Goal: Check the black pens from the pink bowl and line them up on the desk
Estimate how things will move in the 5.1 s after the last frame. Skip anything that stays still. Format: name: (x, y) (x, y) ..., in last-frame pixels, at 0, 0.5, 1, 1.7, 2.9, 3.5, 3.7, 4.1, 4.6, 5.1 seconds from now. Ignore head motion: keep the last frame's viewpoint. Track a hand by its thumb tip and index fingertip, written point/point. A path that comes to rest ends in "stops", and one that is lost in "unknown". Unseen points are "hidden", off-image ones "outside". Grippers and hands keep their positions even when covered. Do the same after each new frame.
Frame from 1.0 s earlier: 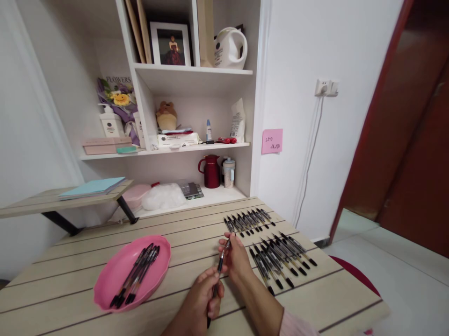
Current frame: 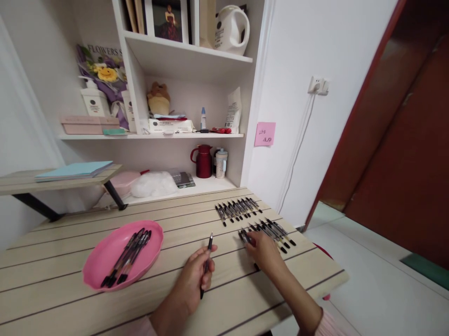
black pen: (206, 265) (208, 268) (212, 275) (213, 273) (213, 274) (213, 273) (213, 273) (214, 272) (213, 271) (216, 256)
clear and black pen cap: (247, 237) (238, 245) hidden hidden hidden (240, 247) stops
left hand: (211, 253)/(215, 248) (213, 255)/(218, 252) (218, 255)/(221, 264) (218, 255)/(222, 264) (218, 256)/(222, 263) (219, 257)/(224, 263) (219, 257)/(224, 264) (218, 257)/(225, 264) (216, 253)/(220, 255) (211, 250)/(212, 247)
right hand: (250, 244)/(248, 245) (243, 250)/(244, 251) (221, 237)/(223, 249) (224, 237)/(218, 244) (233, 231)/(231, 231) (251, 263)/(253, 270) (250, 262)/(253, 264) (250, 261)/(252, 262) (246, 263)/(249, 271) (235, 283)/(233, 292)

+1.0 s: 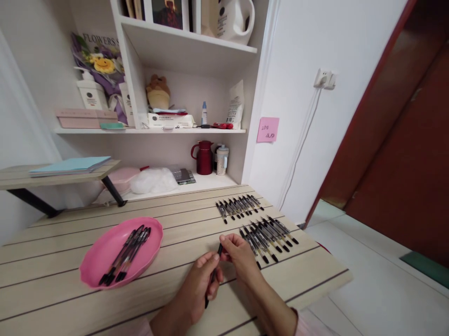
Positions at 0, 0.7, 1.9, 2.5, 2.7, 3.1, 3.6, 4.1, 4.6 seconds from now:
black pen: (213, 274) (214, 272) (214, 273) (214, 272) (214, 272) (215, 271) (214, 270) (217, 255) (240, 252)
left hand: (219, 254)/(222, 263) (219, 253)/(223, 262) (219, 255)/(224, 262) (220, 255)/(225, 262) (220, 255)/(225, 263) (220, 255)/(226, 262) (217, 252)/(221, 254) (212, 249)/(213, 245) (213, 250)/(218, 247)
right hand: (222, 235)/(224, 247) (225, 236)/(219, 243) (235, 229)/(232, 229) (252, 262)/(254, 268) (251, 260)/(254, 262) (252, 259)/(254, 261) (248, 262)/(251, 269) (236, 282)/(234, 291) (253, 269)/(255, 278)

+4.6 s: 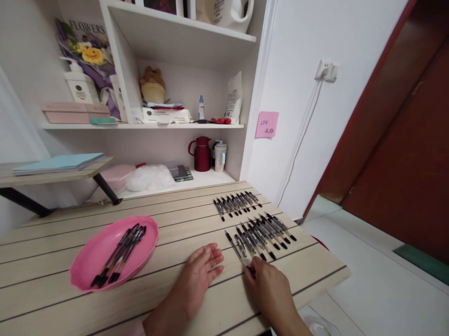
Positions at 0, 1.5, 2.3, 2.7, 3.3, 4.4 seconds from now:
black pen: hidden (123, 254) (193, 258) (190, 266) (190, 267) (184, 269)
clear and black pen cap: hidden (134, 236) (200, 229) (196, 240) (214, 224) (201, 233)
left hand: (209, 250)/(214, 246) (124, 257)/(121, 256) (202, 250)/(197, 257) (198, 246)/(197, 255) (196, 256)/(198, 256) (190, 248)/(192, 256)
right hand: (250, 268)/(252, 277) (231, 283)/(234, 295) (195, 220)/(193, 231) (199, 221)/(194, 230) (217, 215)/(214, 218) (189, 230)/(192, 236)

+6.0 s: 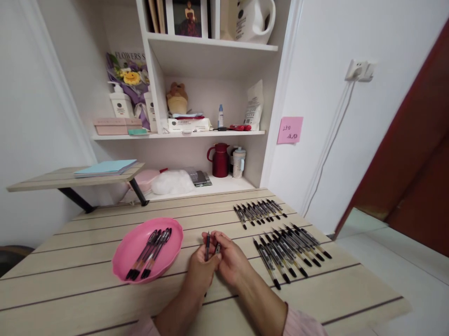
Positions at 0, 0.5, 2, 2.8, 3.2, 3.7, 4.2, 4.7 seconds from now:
black pen: (206, 259) (204, 261) (204, 261) (203, 261) (203, 259) (209, 242) (231, 218) (233, 216)
clear and black pen cap: (217, 248) (212, 239) (237, 210) (237, 210) (237, 210) (237, 210) hidden hidden
left hand: (224, 252)/(218, 246) (216, 247)/(216, 254) (216, 249)/(218, 253) (217, 250)/(218, 253) (208, 244)/(215, 250) (204, 239)/(212, 236) (209, 241)/(218, 242) (210, 241)/(217, 245)
right hand: (216, 233)/(217, 235) (216, 243)/(219, 245) (237, 213)/(240, 213) (240, 226)/(241, 222) (231, 241)/(235, 247) (223, 259)/(220, 259) (241, 228)/(240, 227) (234, 228)/(236, 228)

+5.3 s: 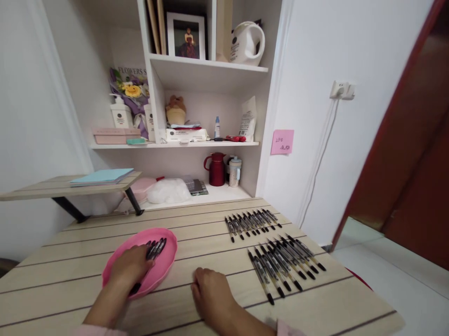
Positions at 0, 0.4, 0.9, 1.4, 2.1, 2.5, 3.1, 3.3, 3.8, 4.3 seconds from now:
black pen: hidden (135, 255) (201, 257) (217, 287) (207, 272) (205, 268) stops
clear and black pen cap: hidden hidden (210, 241) (233, 248) (221, 240) (224, 219) (220, 224) (222, 228) stops
left hand: (150, 261)/(148, 260) (134, 265)/(135, 265) (202, 262)/(195, 264) (224, 281)/(226, 275) (213, 257)/(211, 258) (210, 253)/(210, 253) stops
right hand: (198, 286)/(197, 284) (199, 290)/(197, 290) (210, 247)/(208, 254) (234, 232)/(231, 246) (218, 240)/(214, 243) (227, 225)/(226, 222) (226, 226)/(225, 224) (231, 232)/(233, 229) (233, 234)/(235, 232) (223, 228)/(226, 228)

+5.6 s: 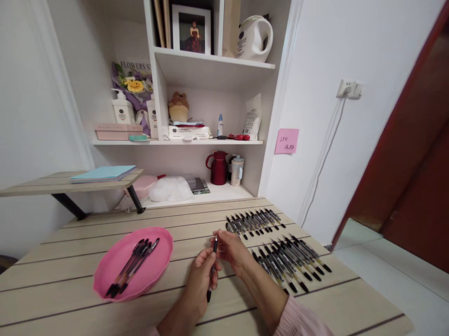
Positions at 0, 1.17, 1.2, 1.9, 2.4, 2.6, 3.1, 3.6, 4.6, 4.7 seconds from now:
black pen: (212, 269) (211, 270) (211, 270) (211, 269) (204, 263) (204, 253) (226, 233) (228, 229) (234, 231) (234, 231)
left hand: (219, 253)/(218, 256) (217, 254)/(219, 255) (217, 254)/(219, 255) (217, 254)/(219, 256) (207, 249)/(205, 247) (206, 248)/(204, 247) (206, 249)/(206, 245) (208, 249)/(208, 246) (214, 252)/(213, 246) (214, 252)/(213, 246)
right hand: (216, 232)/(216, 239) (232, 224)/(234, 226) (233, 224)/(234, 227) (234, 236)/(234, 237) (212, 264)/(213, 266) (210, 277)/(208, 274) (236, 242)/(233, 242) (234, 238)/(236, 237) (276, 289)/(282, 298) (278, 288)/(283, 298)

